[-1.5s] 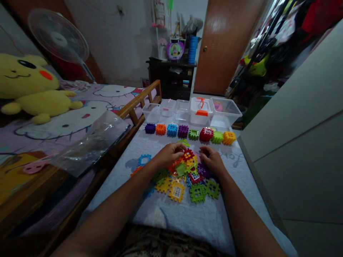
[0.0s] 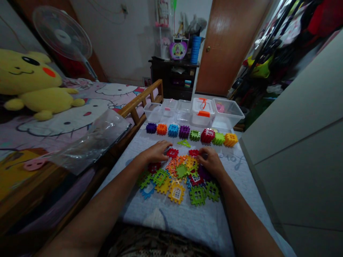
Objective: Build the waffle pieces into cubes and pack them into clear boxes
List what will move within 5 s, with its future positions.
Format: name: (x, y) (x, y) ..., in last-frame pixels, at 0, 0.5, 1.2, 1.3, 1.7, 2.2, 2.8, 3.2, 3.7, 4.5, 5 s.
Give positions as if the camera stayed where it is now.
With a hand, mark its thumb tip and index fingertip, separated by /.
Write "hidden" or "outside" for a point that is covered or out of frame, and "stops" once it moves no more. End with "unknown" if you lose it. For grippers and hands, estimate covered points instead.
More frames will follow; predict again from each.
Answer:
red waffle piece: (194, 153) (197, 153) (204, 146) (203, 147) (197, 152) (196, 152) (200, 154) (214, 161) (215, 161) (211, 131) (211, 132)
red waffle piece: (172, 153) (172, 153) (195, 150) (196, 151) (196, 152) (196, 152) (200, 154) (214, 161) (215, 162) (211, 132) (210, 133)
left hand: (166, 157)/(173, 148) (167, 158)/(172, 151) (192, 155)/(194, 146) (193, 157)/(195, 144) (164, 151)/(163, 143) (161, 149)/(161, 146) stops
right hand: (199, 157)/(199, 156) (198, 158)/(199, 150) (204, 151)/(206, 145) (203, 152)/(205, 145) (197, 156)/(199, 149) (198, 158)/(199, 149) (200, 159)/(202, 152) (215, 166)/(216, 158) (213, 166)/(213, 156) (211, 136)/(211, 129) (209, 138)/(209, 128)

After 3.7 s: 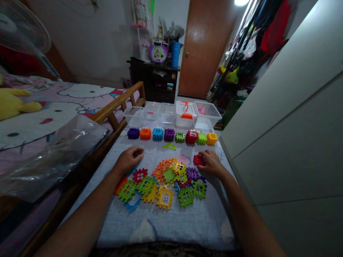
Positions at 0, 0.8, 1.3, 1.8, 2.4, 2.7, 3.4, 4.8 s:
red waffle piece: (199, 160) (194, 132) (194, 133) (194, 131) (193, 132) (193, 132) (193, 132) hidden
red waffle piece: (199, 161) (194, 133) (194, 134) (194, 133) hidden hidden hidden hidden
purple waffle piece: (193, 173) (193, 173) (193, 173) (193, 173) (193, 173) (193, 173) (193, 173) (192, 164)
yellow lattice waffle piece: (180, 168) (180, 168) (180, 168) (180, 168) (180, 168) (180, 168) (180, 168) (164, 164)
left hand: (144, 155)/(144, 152) (143, 155)/(143, 152) (143, 155)/(143, 152) (143, 155)/(143, 152) (143, 155)/(143, 152) (143, 155)/(143, 152) (144, 159)/(145, 153) (162, 159)/(161, 161)
right hand: (198, 165)/(197, 155) (194, 137)/(194, 131) (193, 139)/(192, 129) (193, 137)/(192, 129) (196, 168)/(190, 166) (201, 167)/(194, 165) (191, 180)/(190, 169) (193, 170)/(191, 161)

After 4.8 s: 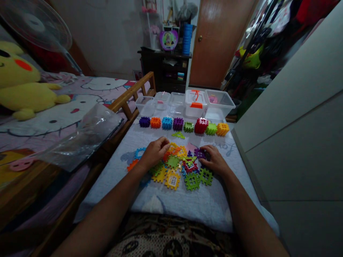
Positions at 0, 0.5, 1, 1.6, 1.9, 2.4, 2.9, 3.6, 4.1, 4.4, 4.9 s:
purple waffle piece: (200, 153) (200, 153) (200, 153) (200, 153) (200, 153) (200, 153) (198, 153) (192, 145) (179, 119) stops
yellow lattice waffle piece: (171, 149) (163, 147) stops
green triangular waffle piece: (190, 161) (189, 161) hidden hidden hidden (185, 158) hidden hidden (183, 157) stops
red waffle piece with white window: (190, 166) (190, 166) hidden hidden hidden hidden hidden hidden (184, 159) stops
green lattice waffle piece: (192, 181) (192, 181) (186, 172) hidden hidden hidden hidden hidden (170, 155) stops
left hand: (170, 145)/(169, 147) (186, 168)/(188, 158) (184, 177)/(193, 166) (182, 172)/(190, 160) (186, 168)/(192, 162) (180, 165)/(186, 160) (188, 157)/(192, 151) (188, 150)/(191, 140) (176, 124)/(179, 116) (175, 124)/(179, 117) (177, 128)/(181, 118)
right hand: (200, 159)/(199, 150) (207, 156)/(206, 156) (206, 165)/(207, 165) (208, 162)/(208, 161) (206, 159)/(206, 158) (200, 158)/(200, 150) (198, 158)/(199, 145) (201, 154)/(202, 142) (206, 153)/(208, 157) stops

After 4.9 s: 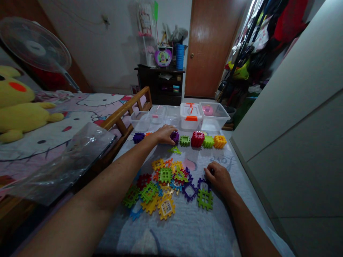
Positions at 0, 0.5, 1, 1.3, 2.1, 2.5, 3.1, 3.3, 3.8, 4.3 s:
green triangular waffle piece: (181, 176) (181, 176) (181, 176) (181, 176) (182, 177) (189, 177) (199, 185) (200, 185) (202, 188) (202, 188)
red waffle piece with white window: (182, 178) (182, 178) (182, 178) (182, 178) (183, 179) (189, 182) (199, 187) (200, 187) (203, 189) (203, 191)
green lattice waffle piece: (166, 175) (166, 175) (166, 175) (166, 175) hidden hidden hidden (181, 184) (180, 188) (180, 188)
blue waffle piece with white window: (176, 186) (176, 186) (176, 186) (176, 186) (178, 187) (182, 186) (188, 184) (191, 187) stops
left hand: (173, 143)/(177, 132) (173, 141)/(176, 133) (172, 143)/(177, 141) (170, 157)/(174, 154) (176, 178)/(179, 177) (183, 193)/(190, 180) (183, 178)/(188, 173) (182, 177)/(182, 175) (181, 173)/(185, 169) (184, 169)/(186, 169)
right hand: (206, 169)/(208, 174) (206, 169)/(208, 174) (205, 169)/(208, 174) (206, 169)/(208, 174) (205, 169)/(208, 173) (203, 170)/(205, 174) (200, 174)/(197, 174) (200, 175)/(197, 174) (200, 174)/(198, 174) (199, 172)/(196, 168)

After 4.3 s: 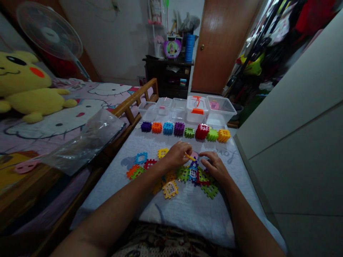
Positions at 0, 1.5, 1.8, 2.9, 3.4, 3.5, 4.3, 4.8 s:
yellow lattice waffle piece: (163, 153) (181, 150) (204, 155) (205, 159) (205, 160) (205, 160) (206, 159) (227, 132)
yellow waffle piece: (190, 157) (204, 159) (204, 160) (205, 161) (205, 161) (205, 160) (206, 160) (226, 134)
left hand: (188, 157)/(189, 157) (175, 156)/(183, 145) (199, 161)/(206, 151) (150, 160)/(148, 154) (154, 155)/(153, 151) stops
right hand: (201, 160)/(198, 157) (208, 163)/(205, 155) (209, 162)/(206, 150) (206, 165)/(205, 155) (205, 165)/(204, 154) (205, 165)/(204, 154) (207, 165)/(207, 155) (229, 138)/(227, 129)

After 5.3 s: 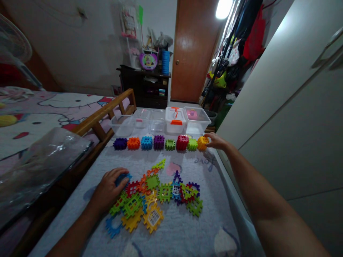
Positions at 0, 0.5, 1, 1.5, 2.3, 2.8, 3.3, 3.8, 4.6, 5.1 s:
green triangular waffle piece: (188, 193) (188, 193) (187, 191) (190, 177) (197, 168) (198, 167) (196, 172) (196, 170) (195, 166) (195, 166)
red waffle piece with white window: (188, 194) (188, 194) (186, 193) (190, 180) (193, 174) (191, 176) (190, 176) (192, 172) (190, 174) (190, 175)
right hand: (206, 145)/(203, 138) (207, 145)/(204, 133) (186, 205)/(180, 181) (187, 183)/(184, 174) (193, 173)/(192, 162) (197, 167)/(196, 169) (191, 176)/(192, 167) (191, 176)/(191, 169) (190, 179)/(192, 168) (188, 179)/(190, 169)

